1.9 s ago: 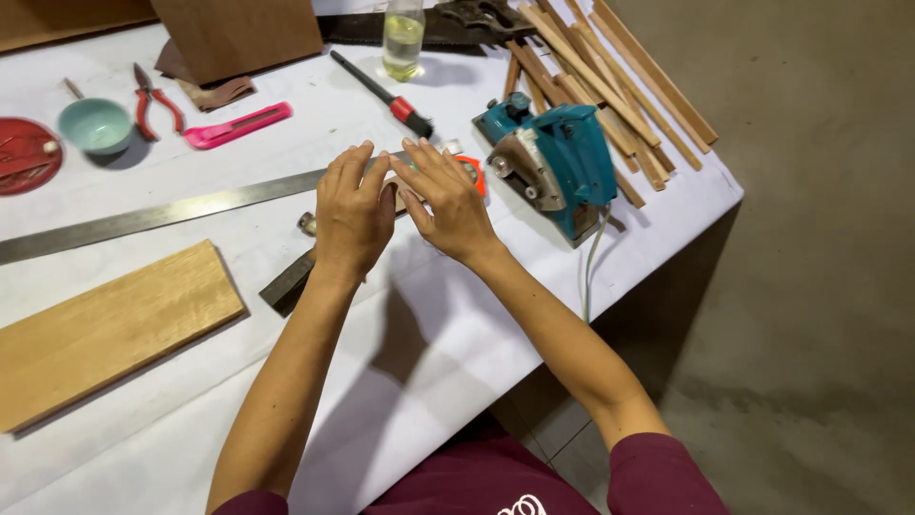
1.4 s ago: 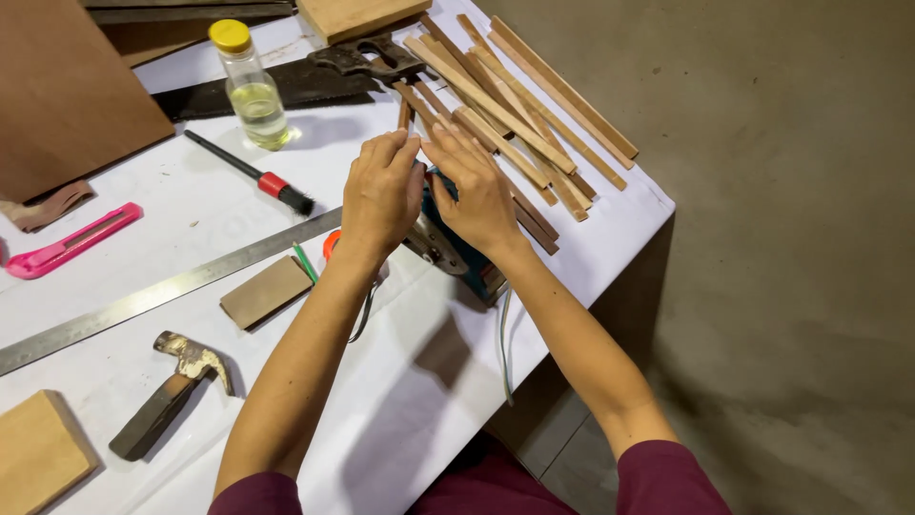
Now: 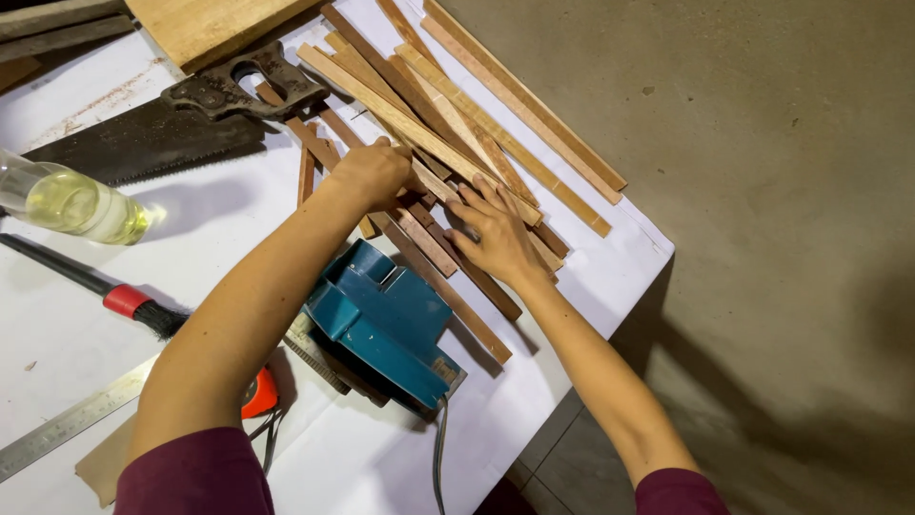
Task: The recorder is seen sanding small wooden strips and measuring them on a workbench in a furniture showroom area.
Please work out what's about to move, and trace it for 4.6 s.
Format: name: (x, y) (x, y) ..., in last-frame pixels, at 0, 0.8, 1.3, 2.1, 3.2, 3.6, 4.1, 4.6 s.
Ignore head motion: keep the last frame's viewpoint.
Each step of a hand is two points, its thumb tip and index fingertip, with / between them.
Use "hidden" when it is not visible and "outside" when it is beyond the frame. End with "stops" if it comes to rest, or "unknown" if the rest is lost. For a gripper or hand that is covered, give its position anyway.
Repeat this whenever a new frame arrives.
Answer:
long pale wooden strip: (420, 134) (406, 131) (450, 93) (456, 108) stops
long orange-brown wooden strip: (400, 109) (441, 119) (465, 125) (446, 123) stops
long dark brown wooden strip: hidden hidden hidden (456, 173) (450, 206) (447, 227) (453, 198) hidden
left hand: (394, 204)/(418, 195) (411, 158)/(441, 132) (438, 138)/(449, 115) (417, 175)/(425, 158) (398, 204)/(436, 157) (410, 165)/(426, 156) (412, 151)/(435, 143) (379, 188)/(390, 173)
right hand: (449, 234)/(448, 207) (493, 202)/(486, 173) (543, 164)/(532, 130) (456, 228)/(474, 200) (472, 193)/(465, 157) (490, 191)/(475, 156) (496, 186)/(473, 147) (429, 219)/(442, 206)

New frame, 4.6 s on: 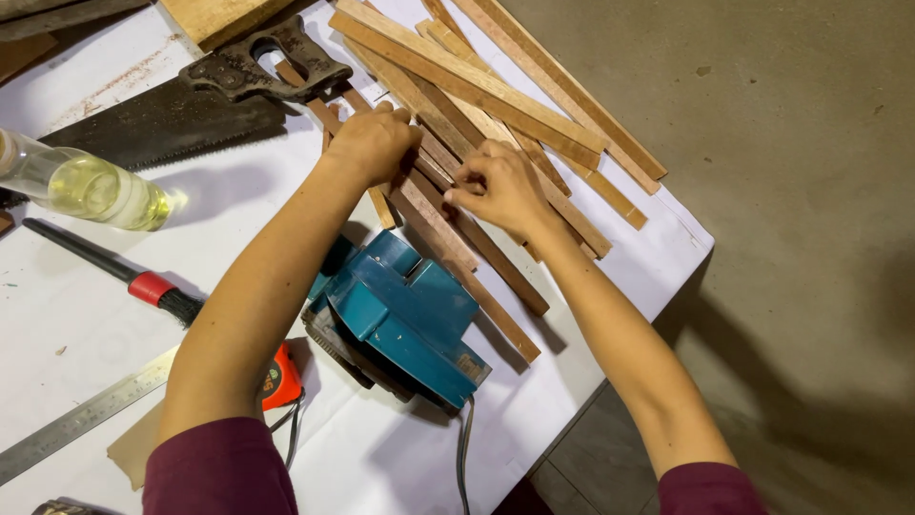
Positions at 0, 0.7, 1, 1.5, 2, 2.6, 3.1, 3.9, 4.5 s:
short thin wooden strip: (446, 162) (446, 162) (457, 163) (461, 150) (452, 159) (360, 191) (234, 298) outside outside
left hand: (398, 167)/(410, 151) (417, 161)/(417, 149) (416, 136)/(416, 118) (411, 135)/(421, 112) (391, 164)/(398, 143) (321, 202)/(321, 172) (201, 310)/(193, 281) outside outside
right hand: (450, 199)/(463, 185) (502, 154)/(510, 153) (485, 199)/(489, 182) (495, 164)/(485, 155) (466, 171)/(447, 137) (381, 192)/(351, 162) (281, 274)/(229, 254) outside outside

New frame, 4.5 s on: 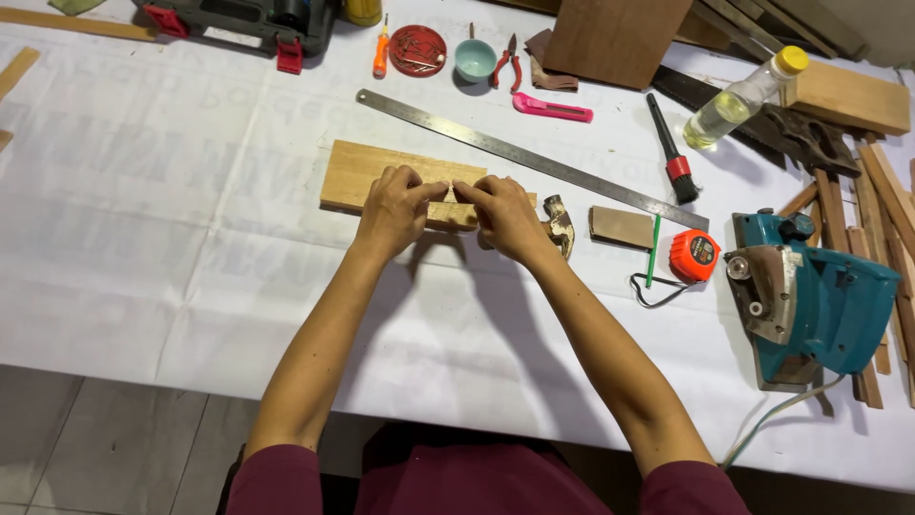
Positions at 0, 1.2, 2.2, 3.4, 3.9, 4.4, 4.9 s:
short thin wooden strip: (457, 193) (393, 168) (409, 178) (409, 178) (409, 178) (399, 164) (401, 165)
folded sandpaper piece: (622, 227) (622, 227) (622, 227) (560, 157) (420, 152) (374, 147) (406, 155)
left hand: (423, 205)/(443, 191) (366, 179)/(377, 163) (531, 196)/(548, 182) (537, 181)/(538, 161) (411, 183)/(421, 150) (382, 164)/(370, 160) (401, 174)/(402, 171)
right hand: (485, 223)/(456, 187) (409, 190)/(400, 165) (556, 211)/(555, 178) (564, 182)/(554, 157) (434, 174)/(439, 147) (419, 178)/(408, 160) (421, 183)/(412, 171)

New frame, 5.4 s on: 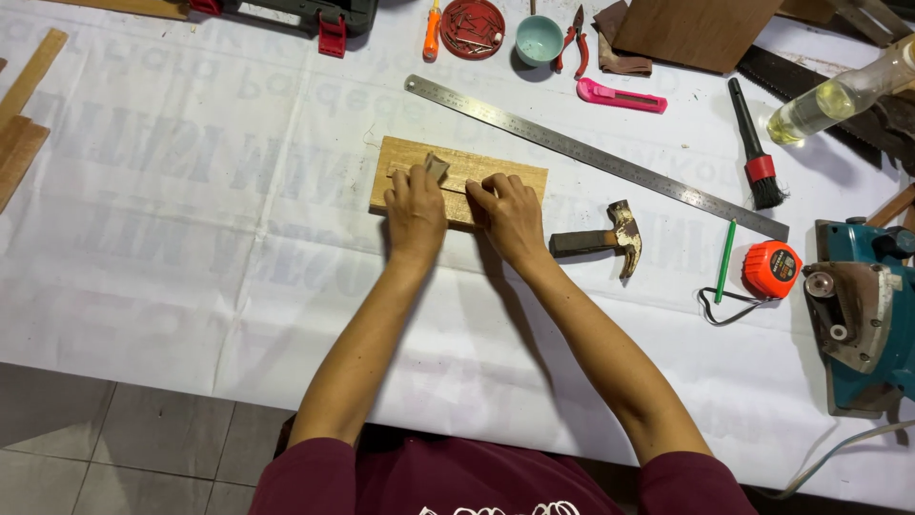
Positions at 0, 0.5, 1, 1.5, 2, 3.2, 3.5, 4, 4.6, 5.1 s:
folded sandpaper piece: (435, 169) (405, 163) (440, 174) (407, 152) (425, 167) (427, 175) (412, 173) (428, 177) (438, 170) (418, 166)
left hand: (426, 186)/(427, 184) (402, 186)/(404, 182) (440, 193)/(439, 180) (408, 176)/(406, 153) (428, 181)/(424, 175) (431, 193)/(430, 177) (414, 196)/(415, 180) (431, 196)/(435, 178) (442, 190)/(440, 175) (424, 185)/(427, 166)

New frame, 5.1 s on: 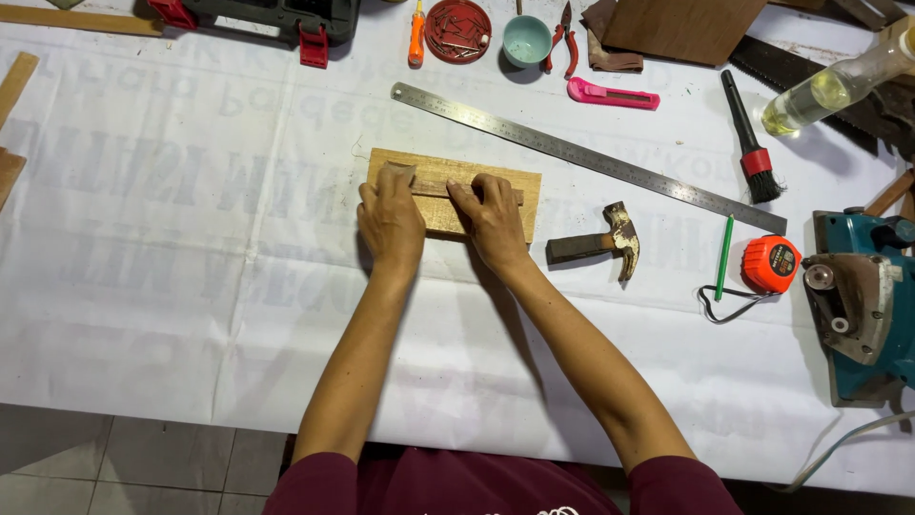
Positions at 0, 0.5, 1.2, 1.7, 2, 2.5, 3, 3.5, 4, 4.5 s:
folded sandpaper piece: (399, 175) (437, 181) (401, 177) (410, 169) (441, 171) (469, 176) (454, 172) (472, 177) (505, 181) (504, 180)
left hand: (407, 192)/(409, 172) (440, 207)/(441, 186) (413, 194)/(411, 169) (416, 180)/(405, 169) (422, 189)/(419, 160) (430, 190)/(418, 175) (429, 192)/(429, 174) stops
right hand: (460, 204)/(449, 184) (460, 206)/(453, 187) (459, 204)/(450, 185) (461, 208)/(456, 166) (424, 247)/(433, 163) (451, 218)/(453, 182) (439, 216)/(445, 179) (461, 217)/(464, 181) (491, 219)/(500, 183) (484, 217)/(495, 183)

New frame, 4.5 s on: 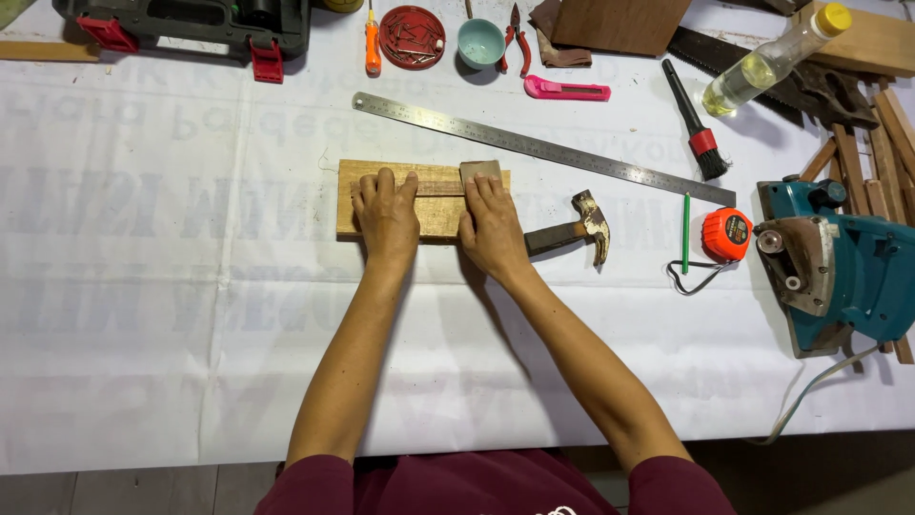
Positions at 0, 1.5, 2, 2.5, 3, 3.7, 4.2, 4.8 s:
folded sandpaper piece: (480, 175) (437, 175) (449, 175) (457, 173) (445, 174) (472, 174) (451, 182) (460, 180)
left hand: (404, 191)/(412, 175) (407, 193)/(412, 176) (410, 196)/(416, 179) (414, 191)/(412, 176) (417, 191)/(413, 187) (414, 186)/(411, 195) (418, 202)/(425, 192) (419, 203)/(423, 190)
right hand: (465, 213)/(472, 179) (423, 213)/(429, 181) (436, 212)/(439, 180) (446, 209)/(448, 179) (439, 215)/(440, 179) (464, 203)/(467, 181) (450, 215)/(449, 186) (454, 208)/(458, 182)

